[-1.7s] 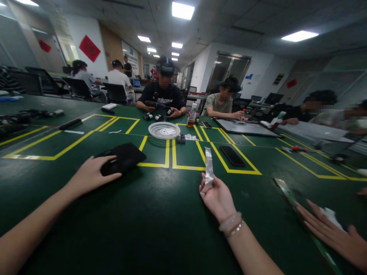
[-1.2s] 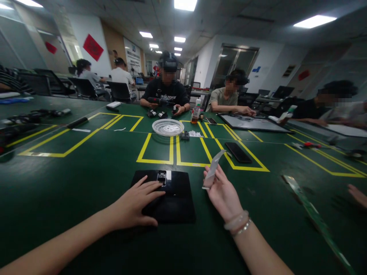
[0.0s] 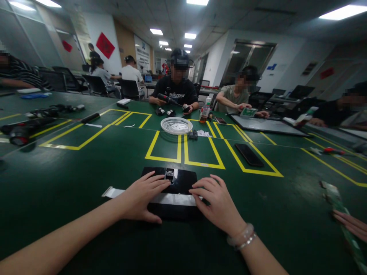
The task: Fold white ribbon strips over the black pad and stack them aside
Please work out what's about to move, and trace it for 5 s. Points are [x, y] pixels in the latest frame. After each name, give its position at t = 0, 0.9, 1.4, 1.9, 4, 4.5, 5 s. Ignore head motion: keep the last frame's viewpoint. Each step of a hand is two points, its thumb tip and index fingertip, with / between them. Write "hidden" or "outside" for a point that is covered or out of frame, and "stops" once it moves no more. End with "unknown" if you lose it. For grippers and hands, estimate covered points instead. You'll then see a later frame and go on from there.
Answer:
black pad: [169, 194] [83, 146] [45, 162] [45, 162] [87, 153] [169, 191] [168, 189]
white ribbon strip: [150, 197] [76, 161] [48, 168] [76, 163] [224, 162] stops
left hand: [161, 222]/[173, 184] [104, 151]/[92, 144] [83, 156]/[64, 160] [101, 154]/[100, 150] [104, 156]/[106, 148] [159, 213]/[172, 183] [161, 210]/[170, 180]
right hand: [196, 195]/[190, 194] [199, 191]/[193, 188] [198, 192]/[193, 190] [197, 194]/[191, 190] [228, 174]/[224, 172] [226, 177]/[221, 172] [225, 169]/[222, 163]

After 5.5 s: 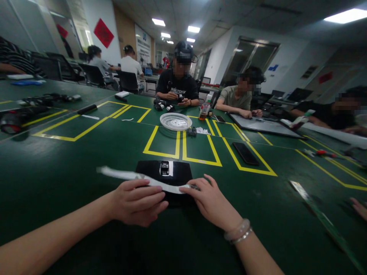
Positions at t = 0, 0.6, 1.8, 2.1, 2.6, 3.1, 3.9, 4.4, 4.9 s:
black pad: [163, 183] [164, 183] [56, 150] [58, 150] [58, 150] [58, 150] [59, 150] [155, 164] [170, 187]
white ribbon strip: [146, 180] [148, 188] [58, 158] [73, 159] [152, 184] [168, 161] [225, 164] [223, 165] [227, 162]
left hand: [152, 209]/[165, 207] [159, 207]/[169, 176] [87, 151]/[77, 159] [90, 148]/[86, 146] [149, 188]/[164, 178] [141, 163]/[144, 146] [87, 150]/[75, 160] [149, 181]/[152, 156] [161, 209]/[173, 180]
right hand: [198, 195]/[180, 188] [198, 190]/[184, 182] [198, 188]/[187, 180] [196, 189]/[186, 182] [186, 205]/[186, 199] [200, 182]/[201, 175] [224, 167]/[222, 168] [227, 168]/[220, 169] [230, 165]/[226, 160]

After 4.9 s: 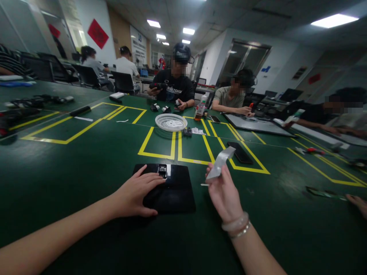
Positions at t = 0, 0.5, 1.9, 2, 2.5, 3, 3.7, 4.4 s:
black pad: [163, 189] [158, 187] [82, 146] [73, 148] [66, 151] [66, 151] [66, 151] [119, 149]
white ribbon strip: [220, 162] [138, 193] [72, 161] [64, 162] [69, 163] [142, 188] [214, 152] [222, 161]
left hand: [155, 211]/[167, 181] [157, 221]/[162, 208] [103, 154]/[93, 145] [94, 153]/[84, 146] [91, 152]/[83, 153] [146, 192]/[160, 182] [114, 152]/[103, 140] [124, 159]/[117, 144]
right hand: [222, 165]/[218, 160] [180, 201]/[172, 197] [190, 186]/[183, 179] [190, 186]/[182, 179] [189, 187]/[182, 179] [177, 210]/[179, 203] [224, 162]/[223, 158] [222, 169]/[220, 167]

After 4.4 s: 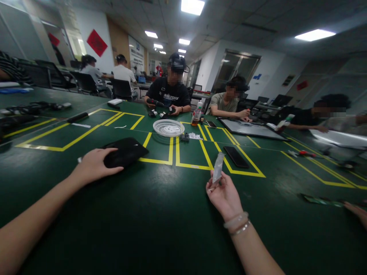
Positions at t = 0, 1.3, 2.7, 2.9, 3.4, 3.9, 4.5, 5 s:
black pad: [118, 155] [161, 192] [61, 156] stops
white ribbon strip: [218, 166] [143, 195] [55, 165] [53, 167] [55, 167] [67, 169] [143, 200] [191, 148]
left hand: [122, 166]/[116, 150] [155, 219]/[165, 193] [88, 158]/[74, 151] [83, 160]/[73, 154] [84, 163]/[71, 167] [85, 160]/[74, 160] [149, 208]/[157, 199] [103, 153]/[93, 150]
right hand: [218, 173]/[217, 171] [184, 205]/[174, 201] [192, 187]/[186, 183] [191, 188]/[184, 184] [190, 189]/[186, 186] [189, 189]/[185, 185] [172, 215]/[167, 202] [211, 170]/[209, 165]

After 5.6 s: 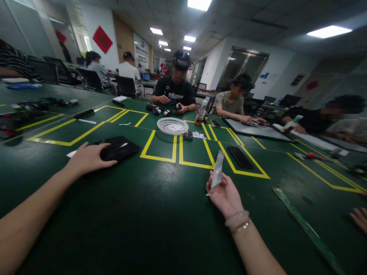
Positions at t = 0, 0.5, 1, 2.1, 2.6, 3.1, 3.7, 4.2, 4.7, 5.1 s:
black pad: [109, 153] [166, 192] [162, 186] [138, 152] [71, 151] [71, 153] [71, 153] [69, 152] [115, 171] [163, 190]
white ribbon strip: [218, 168] [216, 167] [175, 146] [122, 163] [65, 160] [100, 169] [151, 184] [218, 164] [219, 164] [221, 164]
left hand: [117, 160]/[110, 146] [156, 218]/[167, 190] [160, 223]/[164, 206] [136, 169]/[134, 151] [90, 153]/[83, 151] unknown
right hand: [218, 173]/[216, 171] [217, 169]/[214, 167] [192, 189]/[186, 181] [196, 184]/[190, 179] [195, 185]/[189, 181] [193, 187]/[187, 182] [185, 200]/[185, 197] [224, 167]/[220, 168] [223, 175]/[222, 173] [225, 175]/[224, 174]

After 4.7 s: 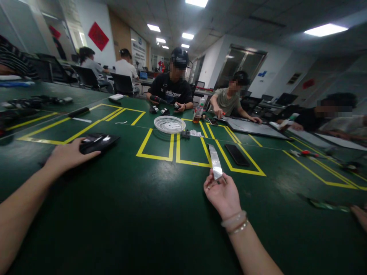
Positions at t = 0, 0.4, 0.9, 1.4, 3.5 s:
black pad: [108, 170] [158, 189] stops
white ribbon strip: [215, 161] [217, 161] [203, 153] [140, 193] [49, 162]
right hand: [219, 172]/[218, 171] [221, 172]/[220, 172] [206, 173]/[202, 165] [186, 200]/[177, 198] [189, 186]/[183, 182]

